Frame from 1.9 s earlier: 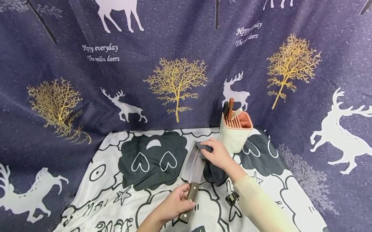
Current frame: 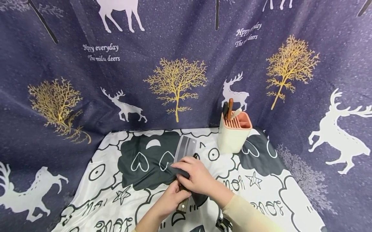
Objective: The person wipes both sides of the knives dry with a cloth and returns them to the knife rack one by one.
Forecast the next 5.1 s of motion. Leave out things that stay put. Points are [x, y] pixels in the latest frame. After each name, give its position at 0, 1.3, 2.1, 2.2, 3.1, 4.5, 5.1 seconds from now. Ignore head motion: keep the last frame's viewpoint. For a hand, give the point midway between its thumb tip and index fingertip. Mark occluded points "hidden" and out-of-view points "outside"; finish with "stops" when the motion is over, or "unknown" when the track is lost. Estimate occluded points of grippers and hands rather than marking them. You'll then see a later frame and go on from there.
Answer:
cleaver with wooden handle: [185, 157] [194, 174] [198, 174] [198, 174] [197, 159] [199, 173] [197, 168]
dark gray cloth: [194, 187] [210, 172] [221, 171] [221, 171] [207, 186] [220, 164] [217, 161]
left hand: [190, 188] [197, 198] [198, 202] [198, 202] [199, 191] [200, 198] [196, 187]
right hand: [173, 171] [197, 151] [214, 150] [215, 149] [184, 169] [211, 141] [212, 138]

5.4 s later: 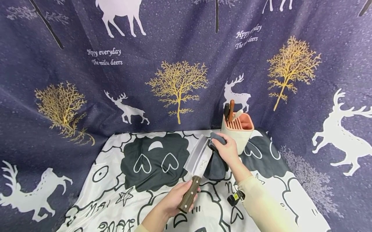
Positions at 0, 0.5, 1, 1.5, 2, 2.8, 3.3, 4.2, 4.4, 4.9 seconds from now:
cleaver with wooden handle: [198, 166] [185, 155] [180, 148] [180, 148] [177, 146] [179, 148] [185, 151] [181, 150] stops
dark gray cloth: [216, 160] [216, 171] [199, 190] [196, 193] [194, 192] [197, 187] [204, 184] [199, 200] [198, 198] [199, 197]
left hand: [196, 186] [188, 172] [185, 161] [183, 161] [182, 161] [183, 163] [188, 171] [185, 164] [184, 165] [185, 168]
right hand: [214, 137] [208, 148] [182, 171] [179, 173] [180, 169] [183, 163] [191, 159] [180, 184] [179, 182] [181, 177]

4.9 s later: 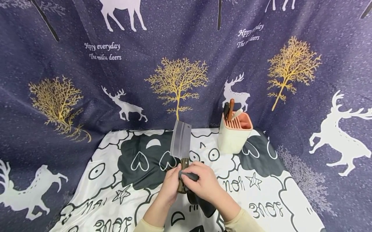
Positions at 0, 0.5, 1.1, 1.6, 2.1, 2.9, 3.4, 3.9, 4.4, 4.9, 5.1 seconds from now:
dark gray cloth: [199, 196] [199, 195] [202, 193] [205, 193] [206, 199] [204, 206] [206, 207] [200, 204] [199, 200] [205, 190] [207, 186]
right hand: [181, 176] [183, 174] [185, 169] [188, 171] [188, 180] [182, 191] [181, 193] [180, 190] [180, 183] [188, 169] [191, 165]

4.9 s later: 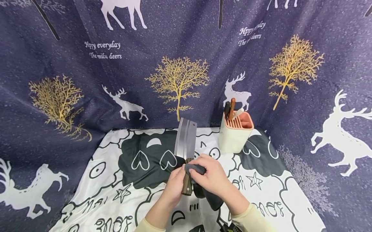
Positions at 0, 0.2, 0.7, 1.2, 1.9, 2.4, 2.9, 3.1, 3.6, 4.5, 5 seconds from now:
cleaver with wooden handle: [186, 150] [188, 150] [193, 153] [197, 156] [188, 154] [186, 153] [187, 157] [188, 155] stops
dark gray cloth: [205, 190] [208, 185] [214, 175] [219, 171] [204, 197] [195, 197] [194, 198] [192, 198] [192, 200] [195, 200] [216, 183]
left hand: [189, 165] [191, 166] [194, 171] [197, 175] [189, 172] [186, 168] [187, 165] [187, 165] [188, 171] [183, 167] [184, 168]
right hand: [188, 169] [191, 165] [200, 153] [212, 146] [198, 169] [190, 168] [189, 168] [188, 169] [188, 172] [190, 173] [202, 165]

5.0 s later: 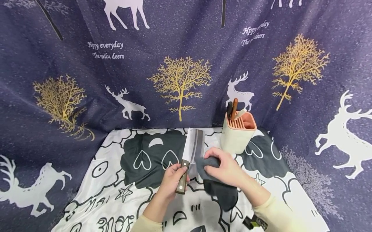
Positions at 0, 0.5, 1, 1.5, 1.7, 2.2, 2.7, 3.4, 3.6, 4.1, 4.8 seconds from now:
dark gray cloth: [218, 184] [212, 152] [206, 162] [202, 161] [203, 158] [209, 148] [211, 144] [209, 155] [205, 163] [209, 156] [218, 148]
left hand: [186, 169] [186, 166] [186, 164] [183, 165] [184, 166] [184, 167] [184, 166] [181, 162] [182, 162] [185, 165] [187, 167]
right hand: [204, 166] [191, 149] [186, 157] [187, 154] [189, 150] [194, 138] [200, 130] [193, 148] [187, 155] [192, 146] [205, 132]

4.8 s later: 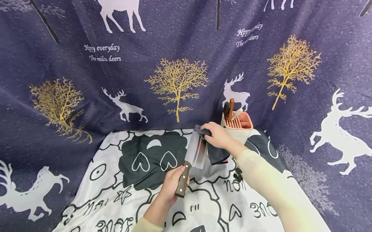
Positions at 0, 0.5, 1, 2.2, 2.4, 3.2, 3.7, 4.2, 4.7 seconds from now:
cleaver with wooden handle: [194, 156] [190, 155] [190, 154] [193, 157] [194, 158] [186, 151] [189, 144] [189, 148] [188, 150]
dark gray cloth: [215, 148] [223, 148] [209, 162] [212, 149] [215, 147] [224, 157] [207, 174] [205, 185] [206, 193]
left hand: [185, 167] [181, 167] [182, 165] [184, 168] [185, 169] [177, 163] [181, 158] stops
right hand: [202, 132] [211, 131] [192, 151] [197, 134] [202, 131] [208, 141] [186, 158] [182, 170] [182, 181]

